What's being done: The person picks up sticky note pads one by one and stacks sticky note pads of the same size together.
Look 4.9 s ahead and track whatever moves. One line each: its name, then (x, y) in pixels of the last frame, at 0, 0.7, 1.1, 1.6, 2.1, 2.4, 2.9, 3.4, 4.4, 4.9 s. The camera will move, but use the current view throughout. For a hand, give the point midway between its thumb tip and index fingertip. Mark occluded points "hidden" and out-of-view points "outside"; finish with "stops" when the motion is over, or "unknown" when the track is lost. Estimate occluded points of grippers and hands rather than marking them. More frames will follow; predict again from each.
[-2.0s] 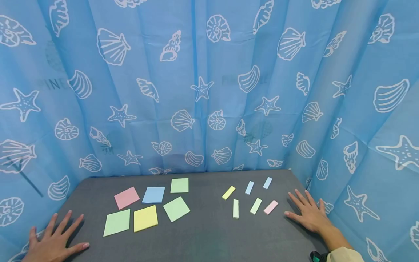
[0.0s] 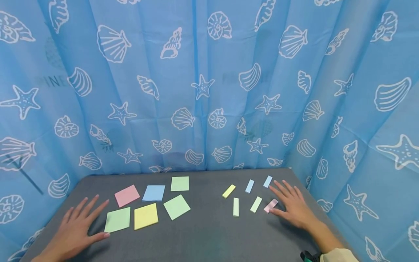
left hand: (113, 215) (129, 215) (134, 210) (138, 207) (146, 210) (153, 214) (160, 218) (167, 216) (173, 210) (176, 208)
right hand: (272, 198) (259, 197) (251, 199) (242, 200) (231, 200) (221, 205) (210, 204) (196, 207) (189, 206) (191, 208)

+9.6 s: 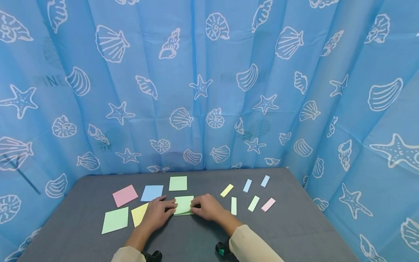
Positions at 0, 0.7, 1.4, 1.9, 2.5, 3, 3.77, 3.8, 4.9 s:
left hand: (180, 207) (181, 209) (181, 209) (181, 209) (179, 194) (178, 192) (176, 195) (176, 195) (178, 191)

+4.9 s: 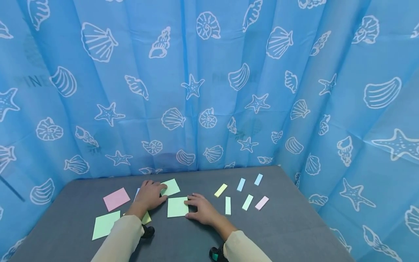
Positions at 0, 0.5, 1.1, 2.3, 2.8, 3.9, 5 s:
left hand: (171, 192) (169, 191) (169, 191) (164, 189) (164, 188) (163, 188) (159, 184)

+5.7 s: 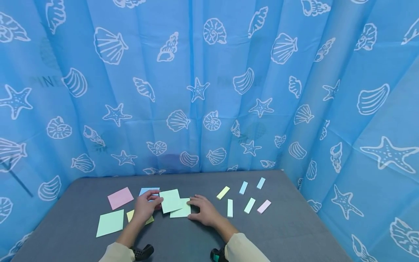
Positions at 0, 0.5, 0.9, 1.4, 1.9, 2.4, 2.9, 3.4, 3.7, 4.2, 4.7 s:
green square sticky note pad: (171, 201) (174, 205) (177, 205) (178, 206) stops
left hand: (166, 195) (169, 199) (173, 203) (175, 208) (177, 210) (177, 212) (177, 215) (177, 215) (177, 216) (167, 203) (156, 192)

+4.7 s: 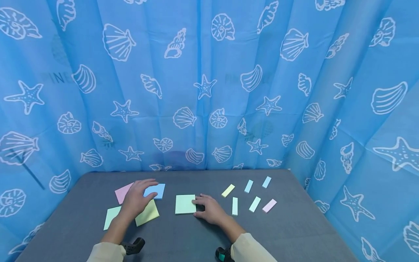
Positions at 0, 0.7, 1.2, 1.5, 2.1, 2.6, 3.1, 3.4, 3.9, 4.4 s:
blue square sticky note pad: (155, 191) (157, 189) (158, 188) (161, 189) (163, 191) stops
left hand: (162, 188) (161, 195) (164, 195) (166, 195) (169, 197) stops

